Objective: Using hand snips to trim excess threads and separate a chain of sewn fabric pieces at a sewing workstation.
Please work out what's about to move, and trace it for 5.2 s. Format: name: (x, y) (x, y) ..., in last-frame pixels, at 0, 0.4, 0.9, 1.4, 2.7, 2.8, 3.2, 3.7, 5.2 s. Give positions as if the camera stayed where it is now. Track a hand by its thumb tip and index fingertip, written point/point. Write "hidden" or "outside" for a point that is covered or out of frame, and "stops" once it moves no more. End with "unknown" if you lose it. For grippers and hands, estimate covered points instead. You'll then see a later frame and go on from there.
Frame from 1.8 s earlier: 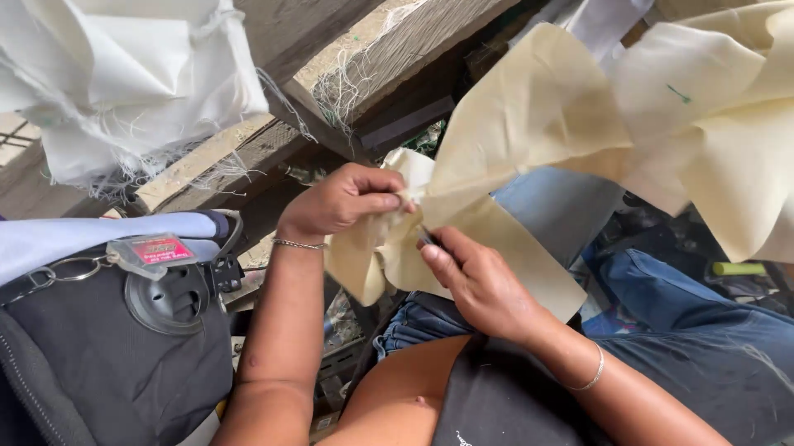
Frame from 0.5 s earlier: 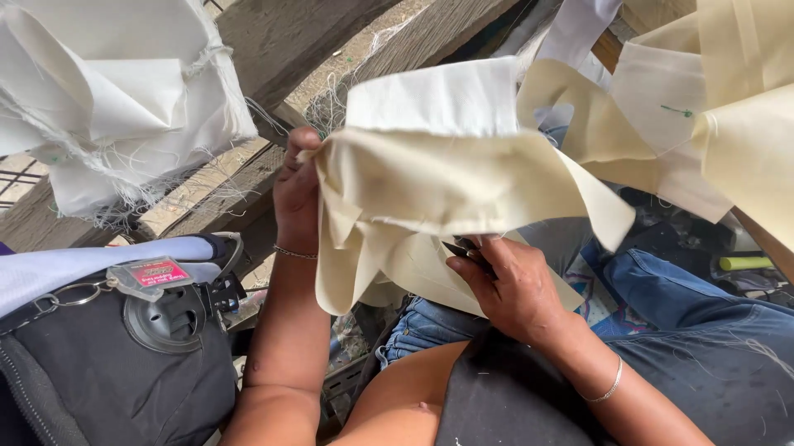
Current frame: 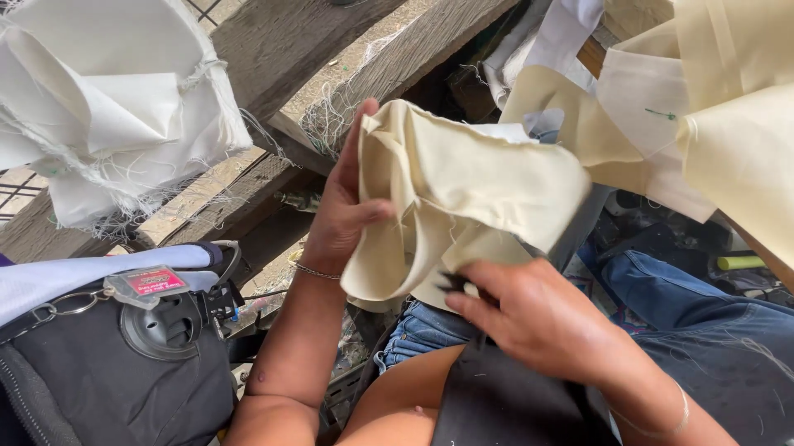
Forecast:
black thread snips: (464, 286) (488, 243) (479, 240) (483, 242) (499, 234) (496, 236) (500, 237) (496, 230) (415, 322)
cream and white sewn fabric piece: (447, 186) (443, 212) (448, 214) (437, 219) (454, 224) (454, 230) (462, 224) (462, 224) hidden
left hand: (388, 210)/(368, 108) (397, 181)/(397, 130) (404, 183)/(411, 138) (383, 186)/(393, 143) (468, 235)/(463, 225) (467, 231)/(468, 224) (468, 228)/(467, 227) (474, 233)/(470, 233) (469, 171)/(481, 158)
right hand: (452, 295)/(470, 297) (481, 259)/(520, 270) (472, 256)/(515, 272) (483, 253)/(518, 274) (498, 247)/(526, 269) (497, 247)/(523, 268) (492, 249)/(518, 257) (491, 238)/(513, 249) (427, 332)/(396, 293)

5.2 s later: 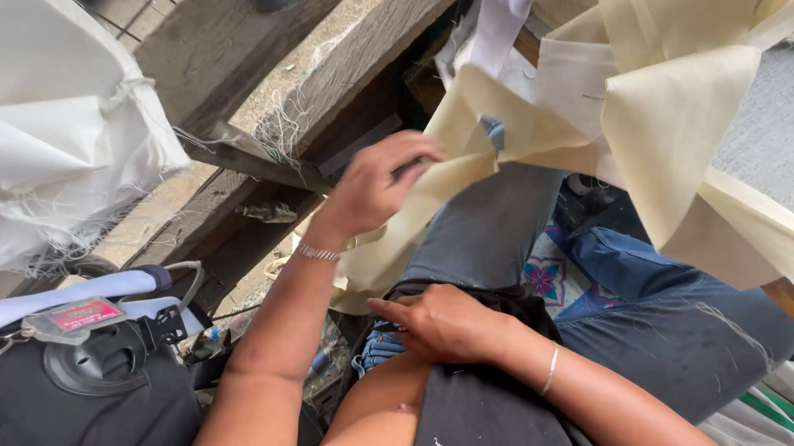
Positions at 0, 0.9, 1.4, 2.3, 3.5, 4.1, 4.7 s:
black thread snips: (390, 326) (538, 242) (508, 235) (467, 254) (558, 269) (467, 305) (495, 282)
chain of sewn cream fabric pieces: (627, 105) (573, 121) (614, 118) (585, 139) (645, 140) (671, 168) (672, 174)
cream and white sewn fabric piece: (416, 211) (416, 239) (446, 257) (408, 245) (376, 209) (365, 207) (365, 207)
cream and white sewn fabric piece: hidden hidden hidden hidden hidden (512, 212) (512, 230)
left hand: (425, 170)/(436, 156) (472, 220)/(505, 199) (470, 257)/(527, 206) (354, 299)/(373, 297) (356, 203)/(361, 182) (470, 275)/(497, 251) (477, 309)/(525, 255)
right hand: (402, 334)/(367, 298) (527, 247)/(539, 227) (515, 241)/(516, 227) (474, 260)/(479, 249) (540, 249)/(557, 253) (459, 325)/(470, 283) (502, 289)/(507, 285)

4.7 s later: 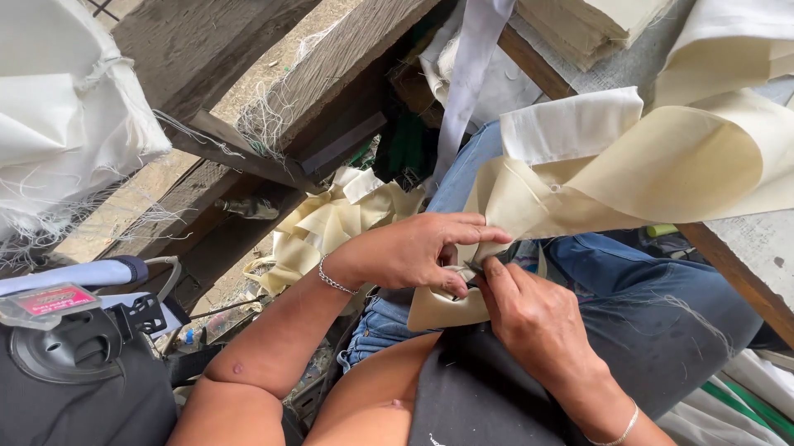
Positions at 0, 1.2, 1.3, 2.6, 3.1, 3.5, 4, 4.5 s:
black thread snips: (479, 269) (429, 263) (438, 264) (447, 217) (463, 203) (466, 221) (488, 179) hidden
chain of sewn cream fabric pieces: (645, 161) (622, 135) stops
cream and white sewn fabric piece: (496, 217) (374, 270) (374, 270) (403, 263) (402, 256) (411, 268) (433, 230) hidden
left hand: (462, 294)/(508, 242) (340, 303)/(352, 300) (338, 299)/(349, 297) (353, 224)/(359, 224) (362, 193)/(373, 193) (408, 292)/(399, 203) (384, 200)/(397, 201) unknown
right hand: (486, 275)/(490, 271) (431, 272)/(456, 285) (435, 274)/(461, 284) (420, 215)/(416, 218) (437, 212)/(428, 208) (433, 213)/(423, 198) (454, 173)/(459, 163) outside

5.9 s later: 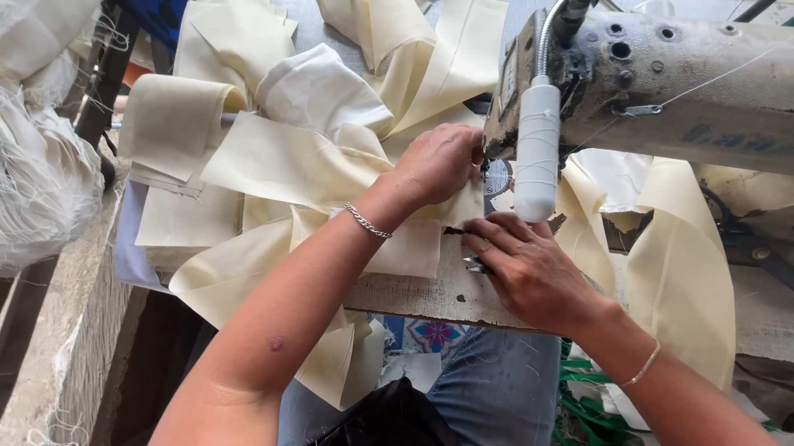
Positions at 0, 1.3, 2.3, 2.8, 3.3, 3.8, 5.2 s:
black thread snips: (469, 248) (484, 238) (483, 231) (487, 229) (520, 234) (419, 253) (408, 285)
chain of sewn cream fabric pieces: (329, 173) (320, 166) (329, 158) (328, 150) (312, 165) (285, 229) (330, 281)
left hand: (472, 169)/(475, 161) (486, 152)/(485, 143) (483, 139)/(483, 135) (482, 119)/(488, 120) (416, 103)/(422, 106) (375, 212)/(377, 207) (299, 254)/(295, 243)
right hand: (482, 267)/(460, 236) (488, 248)/(469, 232) (498, 230)/(476, 214) (501, 231)/(479, 214) (496, 251)/(514, 221) (425, 264)/(425, 240) (386, 292)/(376, 292)

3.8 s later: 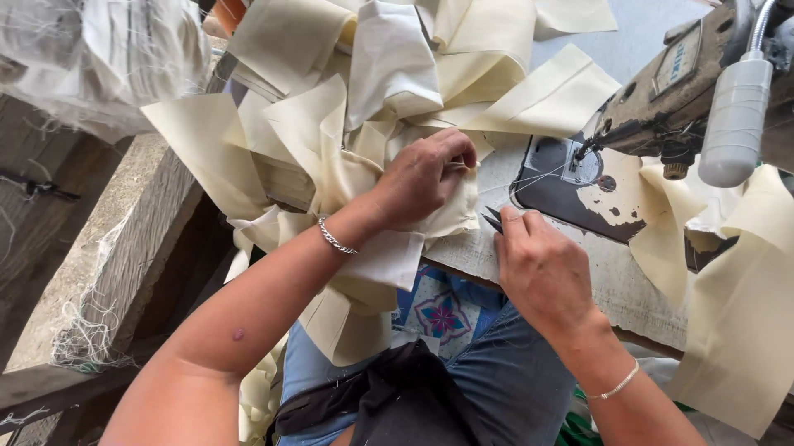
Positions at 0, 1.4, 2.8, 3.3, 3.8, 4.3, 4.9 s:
black thread snips: (496, 222) (492, 245) (444, 237) (473, 220) (461, 225) (442, 332) (240, 393)
chain of sewn cream fabric pieces: (354, 173) (389, 233) (366, 211) (377, 199) (399, 186) (322, 229) (293, 247)
cream and white sewn fabric piece: hidden hidden (213, 343) (244, 283) (263, 292) (188, 379) outside
left hand: (465, 172)/(471, 166) (408, 186)/(410, 173) (90, 340)/(106, 329) (75, 414)/(120, 390) (329, 282)/(311, 253) (164, 368)/(182, 364) (158, 422)/(170, 431)
right hand: (500, 233)/(505, 211) (466, 248)/(457, 245) (446, 237)/(431, 214) (462, 215)/(468, 213) (454, 222)/(459, 220) (413, 310)/(411, 289) (245, 396)/(246, 379)

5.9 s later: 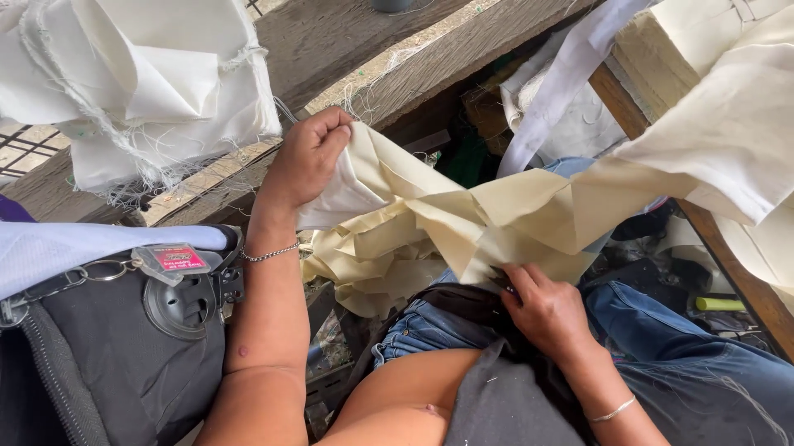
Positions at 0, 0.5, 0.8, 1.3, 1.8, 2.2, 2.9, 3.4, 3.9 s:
black thread snips: (505, 282) (640, 273) (658, 198) (489, 241) (506, 242) (646, 270) (591, 263) (555, 258) (535, 271)
chain of sewn cream fabric pieces: (670, 155) (697, 160) (719, 156) (694, 154) (671, 160) (671, 160) (678, 164) (676, 161) (781, 162)
cream and white sewn fabric piece: (385, 192) (459, 257) (473, 234) (448, 264) (418, 223) (389, 209) hidden hidden hidden
left hand: (348, 130)/(356, 136) (456, 239)/(489, 215) (470, 236)/(473, 211) (460, 246)/(500, 182) (403, 223)/(433, 159) (358, 171)/(360, 180) (574, 209)/(583, 188) (507, 270)/(546, 223) (507, 285)/(560, 252)
right hand: (500, 291)/(504, 268) (617, 274)/(614, 274) (635, 194)/(637, 192) (506, 242)/(501, 235) (512, 252)/(508, 232) (619, 259)/(646, 241) unknown

